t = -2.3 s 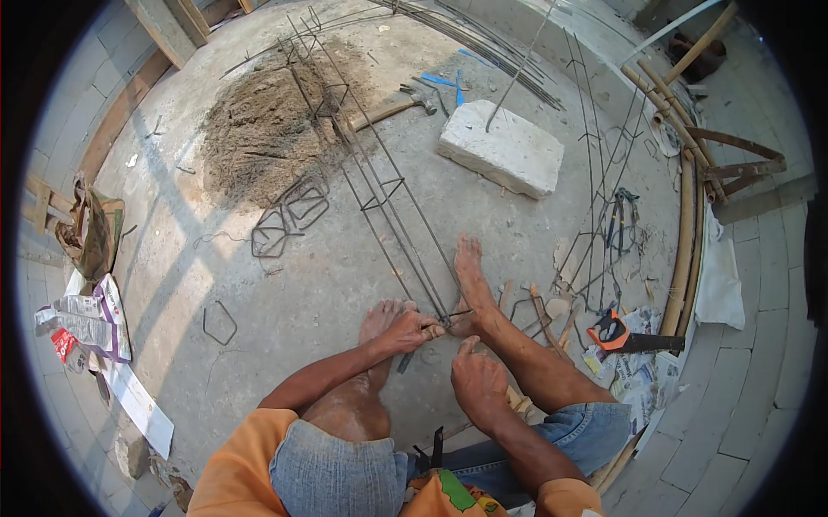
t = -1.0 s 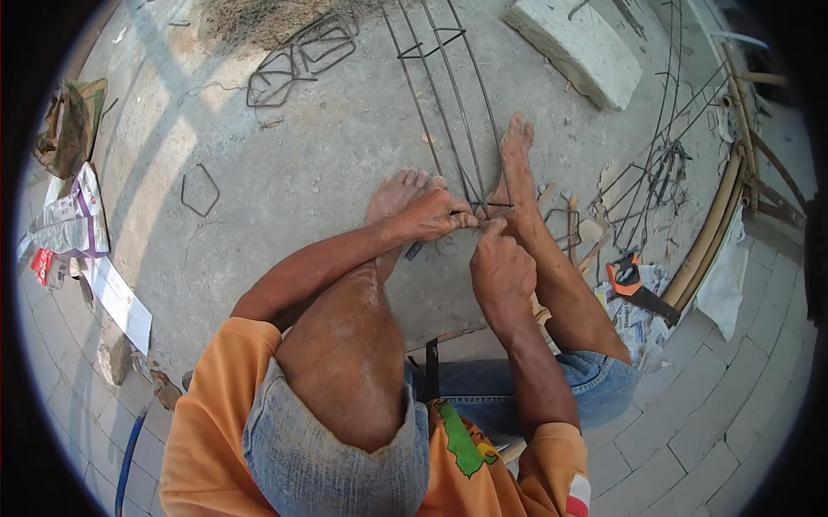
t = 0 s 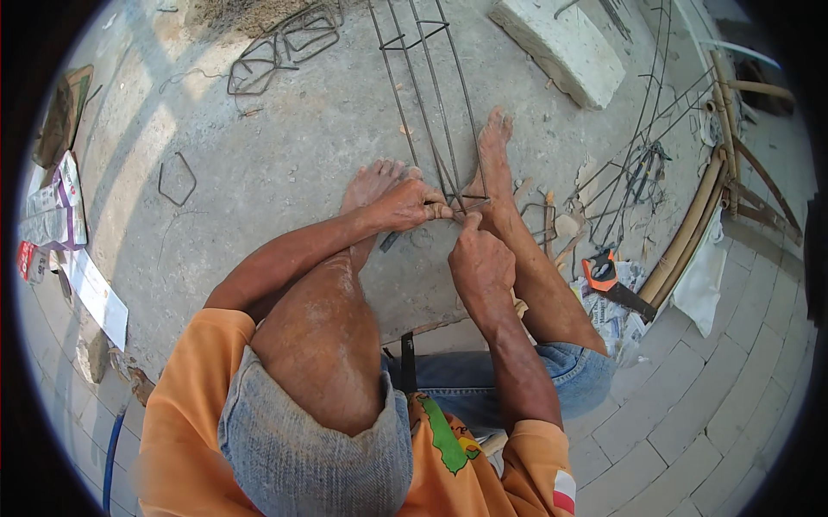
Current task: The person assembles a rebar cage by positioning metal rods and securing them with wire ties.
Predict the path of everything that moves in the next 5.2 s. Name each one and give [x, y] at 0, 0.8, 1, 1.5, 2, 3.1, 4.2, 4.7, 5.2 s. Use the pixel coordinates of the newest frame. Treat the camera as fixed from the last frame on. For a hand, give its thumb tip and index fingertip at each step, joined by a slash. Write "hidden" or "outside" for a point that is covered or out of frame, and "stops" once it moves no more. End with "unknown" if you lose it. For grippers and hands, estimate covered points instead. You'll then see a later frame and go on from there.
long rebar cage: [411, 26] [416, 29] [410, 28] [416, 37] [423, 44] [422, 25] [414, 7] [416, 5] [405, 3]
rusty saw with wooden handle: [463, 209] [470, 214] [473, 235] [461, 208] [472, 223] [586, 198] [558, 183] stops
short bent metal rod piece: hidden hidden hidden hidden hidden hidden [450, 211] [442, 202] [427, 202]
left hand: [454, 211]/[442, 207] [454, 213]/[442, 210] [450, 213]/[440, 209] [451, 212]/[440, 211] [451, 211]/[441, 207] [446, 211]/[436, 208] [425, 137]/[416, 132] [464, 170]/[473, 142] [463, 180]/[457, 156]
right hand: [470, 246]/[484, 221] [474, 245]/[488, 219] [479, 260]/[492, 233] [468, 243]/[483, 216] [471, 246]/[488, 220] [583, 221]/[588, 216] [450, 217]/[451, 213] [443, 204]/[430, 195] [436, 203]/[413, 196]

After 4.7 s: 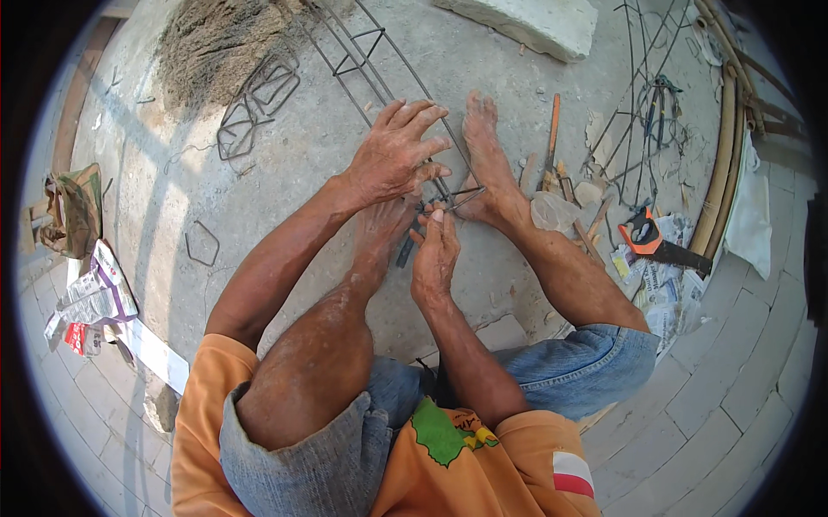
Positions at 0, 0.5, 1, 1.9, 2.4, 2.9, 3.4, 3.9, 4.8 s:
long rebar cage: [339, 28] [331, 31] [332, 32] [343, 24] [344, 25] [349, 23] [352, 27] [350, 34] [349, 45]
short bent metal rod piece: [441, 206] [427, 209] [432, 215] [462, 194] [457, 197] [463, 196] [464, 200] [449, 215] [448, 239]
left hand: [446, 168]/[447, 137] [455, 177]/[443, 155] [453, 172]/[445, 156] [482, 153]/[469, 140] [483, 159]/[469, 141] [481, 156]/[468, 141] [477, 155]/[466, 142] [471, 159]/[462, 145] [465, 165]/[459, 149]
right hand: [439, 208]/[430, 200] [433, 208]/[414, 206] [428, 208]/[417, 211] [460, 189]/[439, 196] [454, 192]/[436, 201] [458, 190]/[439, 204] [457, 197]/[437, 216] [435, 214]/[425, 221] [434, 240]/[439, 259]

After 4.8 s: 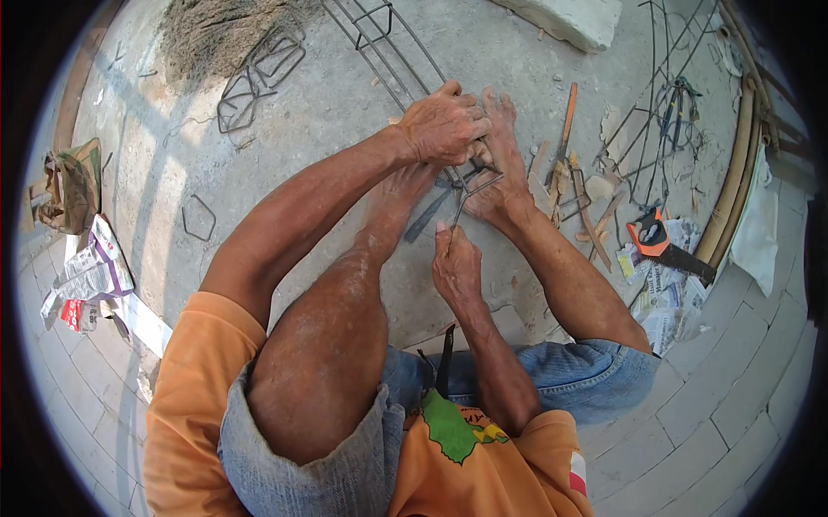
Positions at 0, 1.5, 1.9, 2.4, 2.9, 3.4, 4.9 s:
long rebar cage: [364, 16] outside outside outside outside outside hidden
short bent metal rod piece: [455, 222] [523, 93] hidden hidden hidden hidden hidden
left hand: [478, 148]/[473, 130] [421, 59]/[445, 73] [408, 71]/[426, 92] [342, 85]/[387, 105] [297, 56]/[332, 63] [381, 65]/[376, 81] unknown
right hand: [441, 222]/[444, 243] [536, 88]/[545, 98] outside [433, 111]/[445, 107] [428, 113]/[430, 110] [506, 163]/[503, 153] [555, 38]/[533, 43]

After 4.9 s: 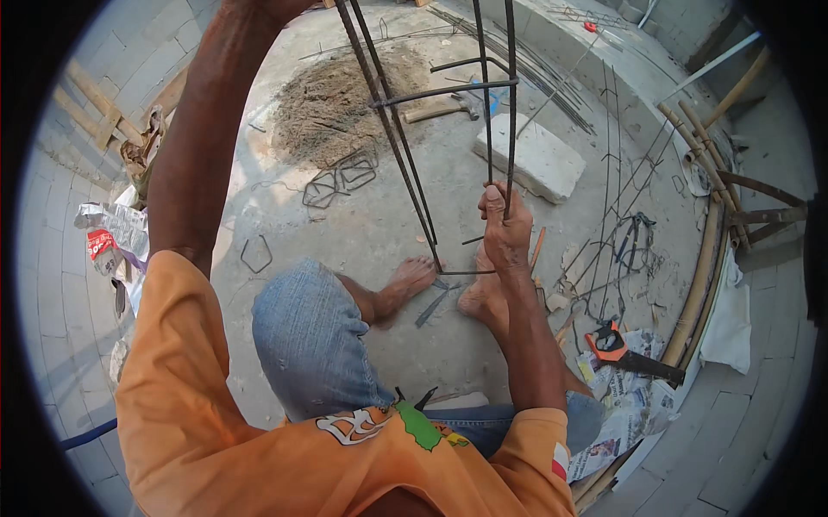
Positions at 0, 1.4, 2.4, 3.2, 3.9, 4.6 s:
long rebar cage: [437, 45] outside outside outside outside outside
right hand: [502, 190]/[497, 194] [469, 202]/[473, 210] [550, 68]/[543, 62] outside outside outside

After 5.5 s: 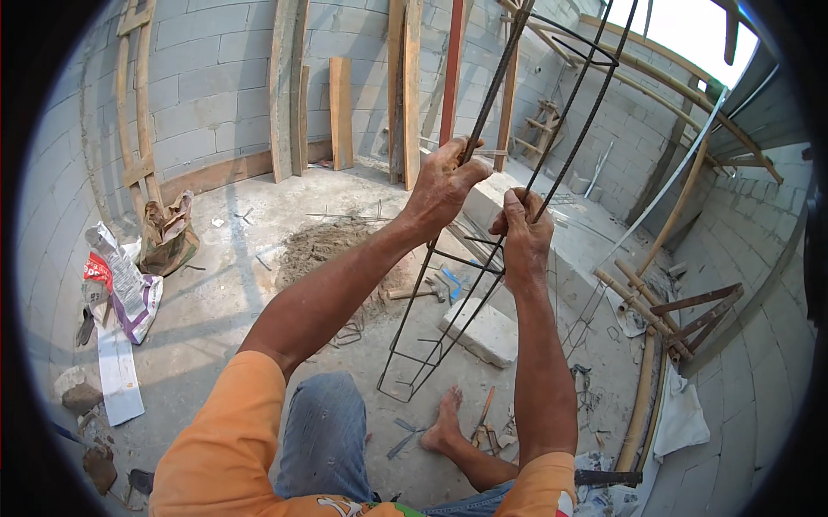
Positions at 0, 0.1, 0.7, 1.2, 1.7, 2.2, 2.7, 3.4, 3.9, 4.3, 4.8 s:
long rebar cage: [520, 149] [520, 153] [451, 269] [420, 327] [392, 347] [370, 359] [351, 384] [352, 391] [353, 389] [346, 389] [293, 351]
left hand: [487, 168]/[479, 145] [486, 157]/[487, 137] [422, 252]/[435, 245] [390, 314]/[411, 295] [367, 345]/[388, 320] [355, 354]/[372, 331] [342, 366]/[352, 361] [353, 374]/[354, 368] [317, 396]/[315, 411] [327, 392]/[326, 397] [319, 375]/[312, 372]
right hand: [508, 192]/[505, 193] [506, 188]/[507, 191] [549, 327]/[569, 304] [524, 369]/[542, 341] [499, 374]/[511, 361] [467, 383]/[475, 373] [443, 411]/[441, 408] [439, 422]/[440, 417] [431, 384]/[438, 374] [424, 388]/[433, 391] [425, 385]/[434, 390]

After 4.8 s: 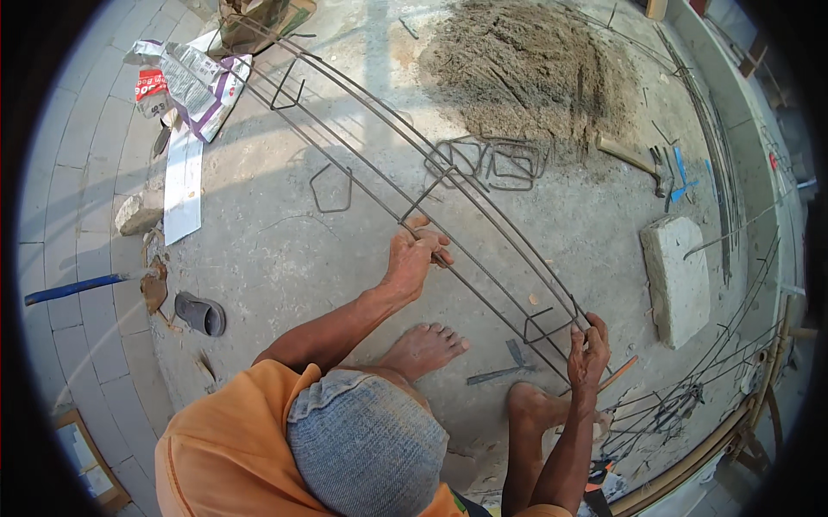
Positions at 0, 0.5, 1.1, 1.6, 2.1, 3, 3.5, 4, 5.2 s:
long rebar cage: [408, 181] [565, 36] [636, 155] [605, 146] [611, 166] [590, 214] [594, 186] [589, 193] [592, 200]
rusty saw with wooden handle: [608, 380] [608, 380] [608, 380] [608, 380] [591, 394] [577, 370] [534, 359] [527, 352] [540, 354]
left hand: [434, 238]/[430, 220] [536, 118]/[540, 116] [593, 188]/[588, 192] [578, 189]/[564, 162] [561, 240]/[549, 206] [533, 316]/[536, 311] [512, 313]/[521, 310] [512, 316]/[521, 313] [524, 324]/[527, 319]
right hand: [576, 323]/[582, 335] [561, 311]/[562, 316] [549, 336]/[544, 344] [581, 346]/[587, 348] [572, 401]/[584, 403] [565, 386]/[573, 374] [523, 381]/[523, 381] [513, 369]/[517, 371] [513, 371]/[540, 366]

